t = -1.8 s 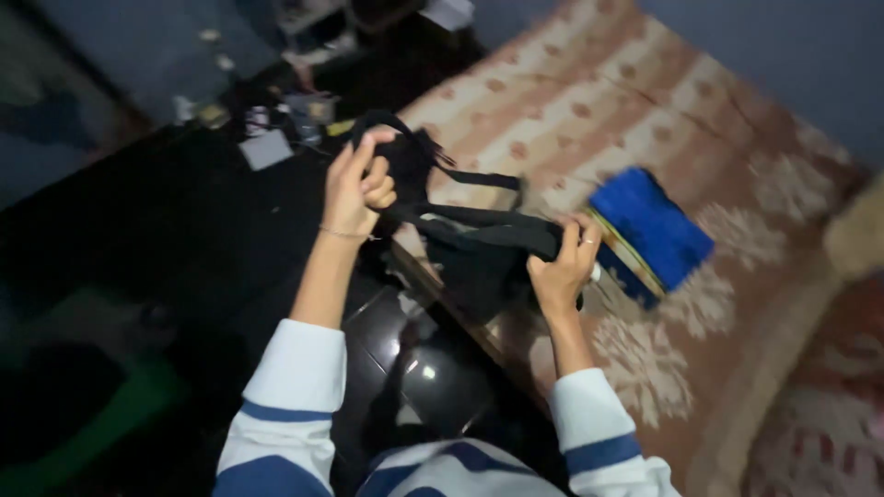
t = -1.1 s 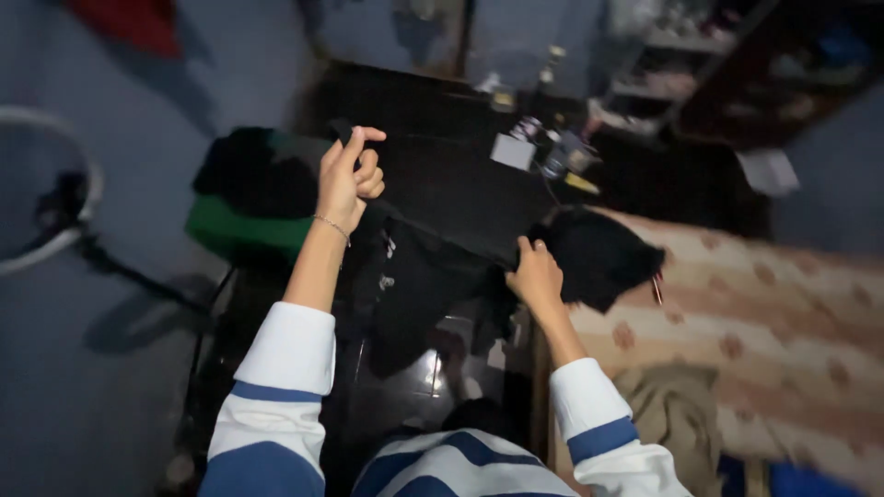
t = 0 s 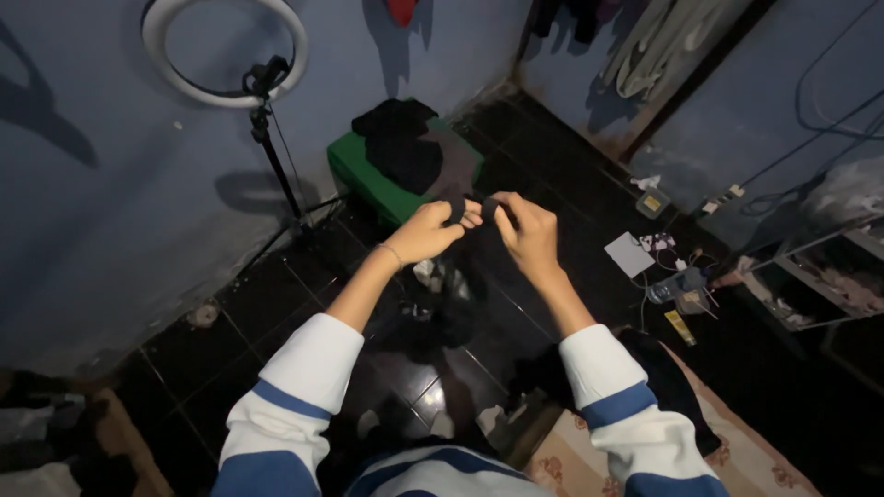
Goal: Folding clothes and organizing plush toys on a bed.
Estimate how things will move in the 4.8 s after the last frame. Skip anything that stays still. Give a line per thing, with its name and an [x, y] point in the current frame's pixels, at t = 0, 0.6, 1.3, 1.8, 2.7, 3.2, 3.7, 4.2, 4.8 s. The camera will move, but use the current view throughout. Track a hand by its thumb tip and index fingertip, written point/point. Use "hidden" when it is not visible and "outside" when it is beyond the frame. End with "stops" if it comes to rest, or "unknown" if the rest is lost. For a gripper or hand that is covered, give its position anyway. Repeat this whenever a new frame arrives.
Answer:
black Bruins tote bag: [445, 286] [444, 310] [448, 300] [430, 227] [493, 71] hidden hidden hidden outside
left hand: [459, 225]/[480, 209] [455, 259]/[447, 246] [439, 224]/[436, 208] [413, 162]/[403, 159] outside unknown
right hand: [495, 206]/[498, 195] [471, 231]/[455, 202] [456, 223]/[452, 218] [473, 158]/[472, 148] outside unknown

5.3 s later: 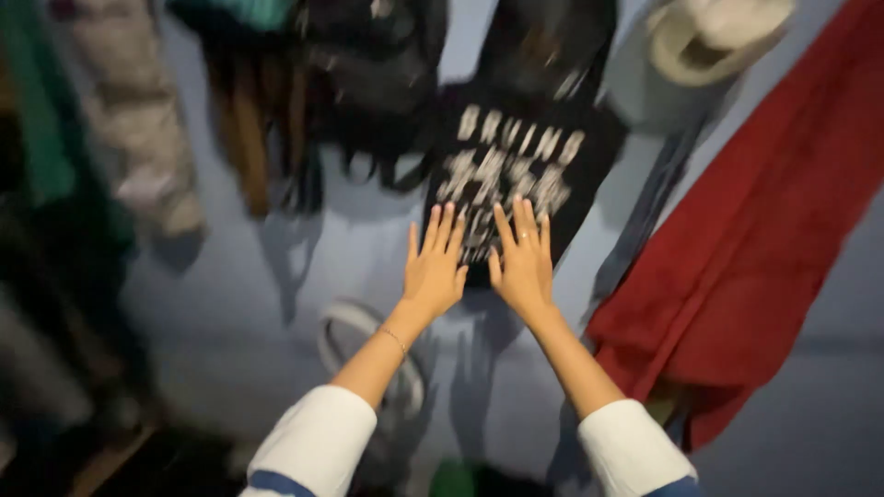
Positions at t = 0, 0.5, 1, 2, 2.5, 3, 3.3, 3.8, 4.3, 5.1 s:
left hand: [464, 268]/[458, 214] [226, 423]/[197, 378] outside unknown
right hand: [494, 251]/[498, 204] [225, 423]/[199, 378] outside unknown

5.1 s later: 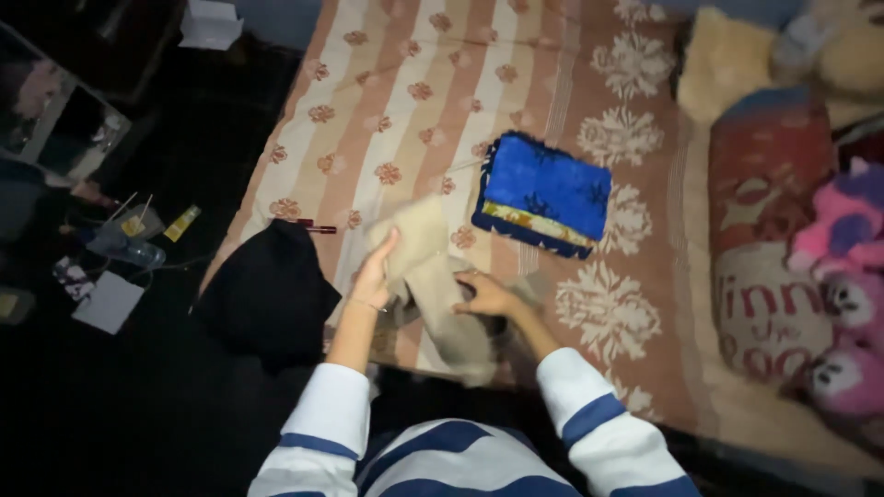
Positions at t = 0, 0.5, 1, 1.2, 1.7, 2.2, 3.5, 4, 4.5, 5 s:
beige sweater: [435, 283] [371, 233] [402, 244] [384, 255] [416, 290] [424, 279] [402, 206] [410, 242] [428, 266] [594, 189]
left hand: [398, 237]/[409, 236] [258, 178]/[291, 158] [387, 258]/[386, 237] [440, 253]/[428, 247] [409, 251]/[400, 233] [398, 308]/[381, 295] [210, 182]/[192, 138] [243, 193]/[239, 175] [293, 210]/[286, 192] [410, 87]/[419, 37]
right hand: [452, 313]/[446, 277] [462, 251]/[465, 255] [451, 203]/[453, 196] [428, 226]/[420, 202] [445, 242]/[440, 216] [467, 196]/[464, 189] [558, 148]/[562, 144] [538, 199]/[542, 190] [549, 244]/[556, 225] [848, 186]/[850, 184]

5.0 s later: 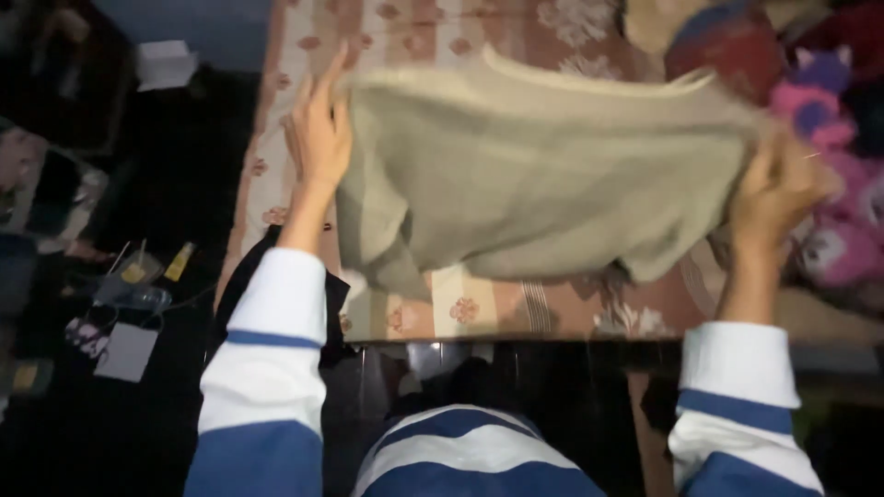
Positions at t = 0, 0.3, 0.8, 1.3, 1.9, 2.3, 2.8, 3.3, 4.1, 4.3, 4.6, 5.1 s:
beige sweater: [532, 179] [608, 190] [549, 262] [583, 200] [494, 250] [452, 274] [438, 294] [430, 298] [422, 305] [418, 312] [442, 320] [458, 333]
left hand: [340, 100]/[341, 51] [424, 89]/[426, 72] [472, 168]/[475, 167] [481, 106]/[486, 103] [366, 223]/[357, 216] [366, 246]/[354, 243] [348, 256]/[329, 263] [304, 273]/[310, 279] [301, 268]/[304, 280] [290, 264]/[293, 269] [283, 255]/[287, 254] [312, 275]/[306, 272]
right hand: [763, 152]/[765, 149] [821, 198]/[813, 199] [679, 302]/[689, 298] [697, 310]/[697, 288] [453, 285]/[461, 265] [511, 254]/[521, 238] [522, 267]/[545, 261] [536, 251]/[550, 257] [516, 285]/[533, 292] [539, 307]/[547, 303] [619, 258]/[619, 267] [652, 341]/[643, 322]

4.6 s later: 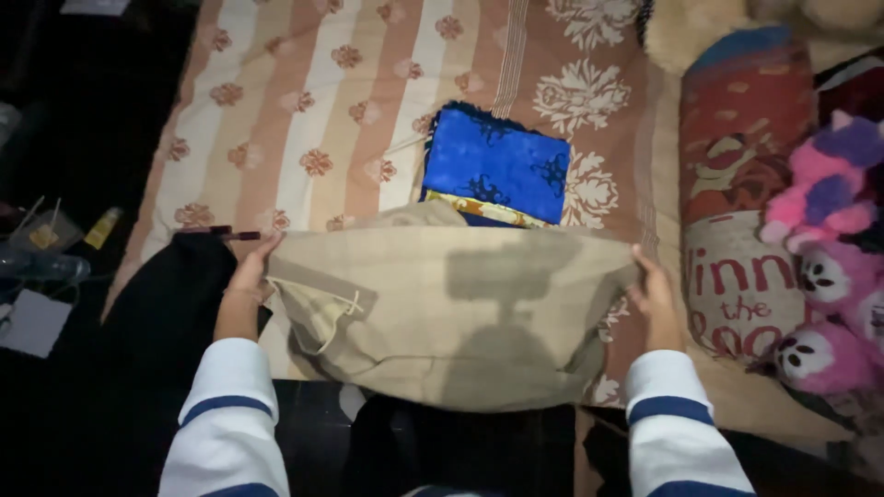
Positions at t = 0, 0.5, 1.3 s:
beige sweater: [449, 306] [466, 321] [546, 199]
left hand: [280, 235]/[284, 231] [311, 255]/[304, 251] [329, 97]/[336, 81]
right hand: [633, 248]/[631, 255] [662, 337]/[654, 316] [786, 192]/[776, 168]

